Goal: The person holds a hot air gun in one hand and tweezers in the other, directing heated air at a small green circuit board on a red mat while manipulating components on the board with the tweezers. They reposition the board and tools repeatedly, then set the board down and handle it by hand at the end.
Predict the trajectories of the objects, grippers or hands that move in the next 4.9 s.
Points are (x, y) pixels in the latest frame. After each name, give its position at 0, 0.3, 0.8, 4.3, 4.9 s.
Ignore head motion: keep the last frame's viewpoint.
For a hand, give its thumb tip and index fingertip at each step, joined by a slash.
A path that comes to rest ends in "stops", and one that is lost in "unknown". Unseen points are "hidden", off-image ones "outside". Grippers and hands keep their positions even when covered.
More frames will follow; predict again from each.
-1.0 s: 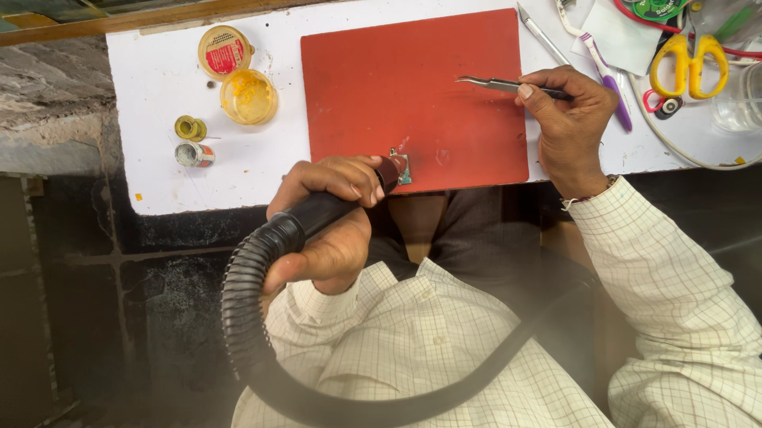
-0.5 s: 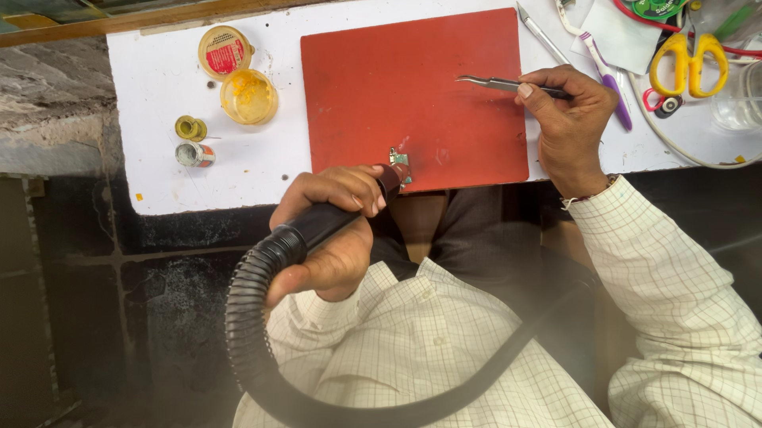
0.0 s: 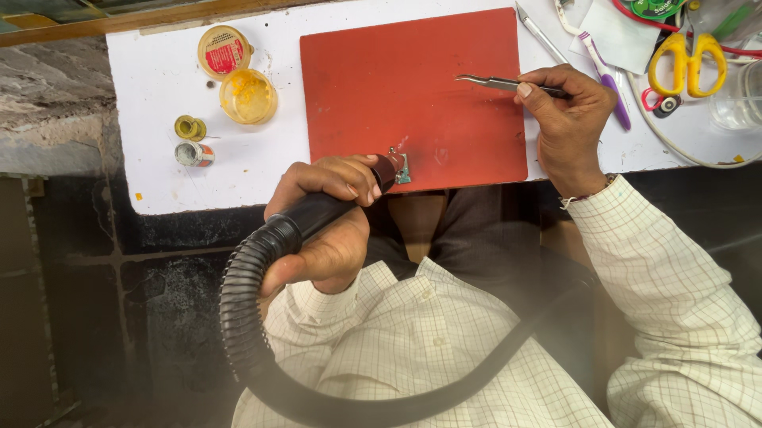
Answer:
black hot air gun with hose: (325, 204) (302, 241) (361, 184) hidden hidden
curved metal tweezers: (511, 86) (540, 51) (571, 181) hidden (545, 180)
small green circuit board: (401, 168) (401, 168) (401, 168) (411, 144) (408, 141)
left hand: (268, 294)/(343, 190) (340, 279)/(318, 229) (452, 205)/(411, 182) (406, 165)/(389, 127) (402, 165)/(386, 125)
right hand: (523, 87)/(524, 82) (561, 57)/(561, 44) (577, 201)/(563, 178) (683, 205)/(668, 174) (514, 143)/(507, 135)

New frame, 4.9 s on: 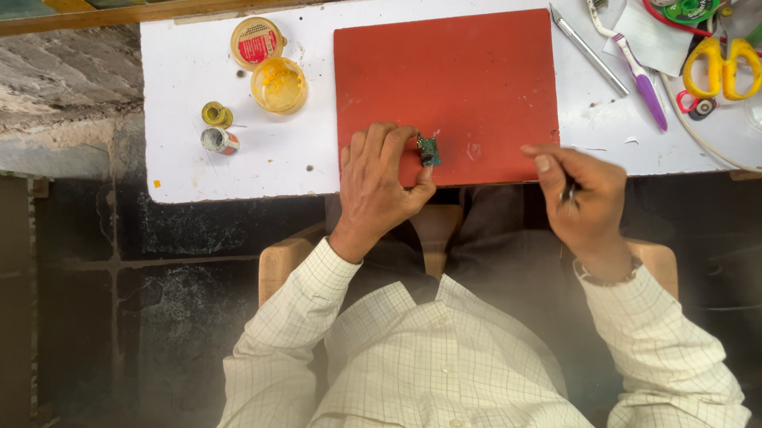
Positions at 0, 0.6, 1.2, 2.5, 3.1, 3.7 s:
curved metal tweezers: (569, 190) (553, 159) (537, 165) stops
left hand: (424, 172)/(412, 131) (424, 177)/(411, 138) (423, 177)/(412, 136) (411, 166)/(407, 143) (409, 167)/(406, 148) (410, 166)/(409, 150)
right hand: (539, 152)/(531, 145) (528, 123)/(528, 117) (516, 131)/(519, 121) stops

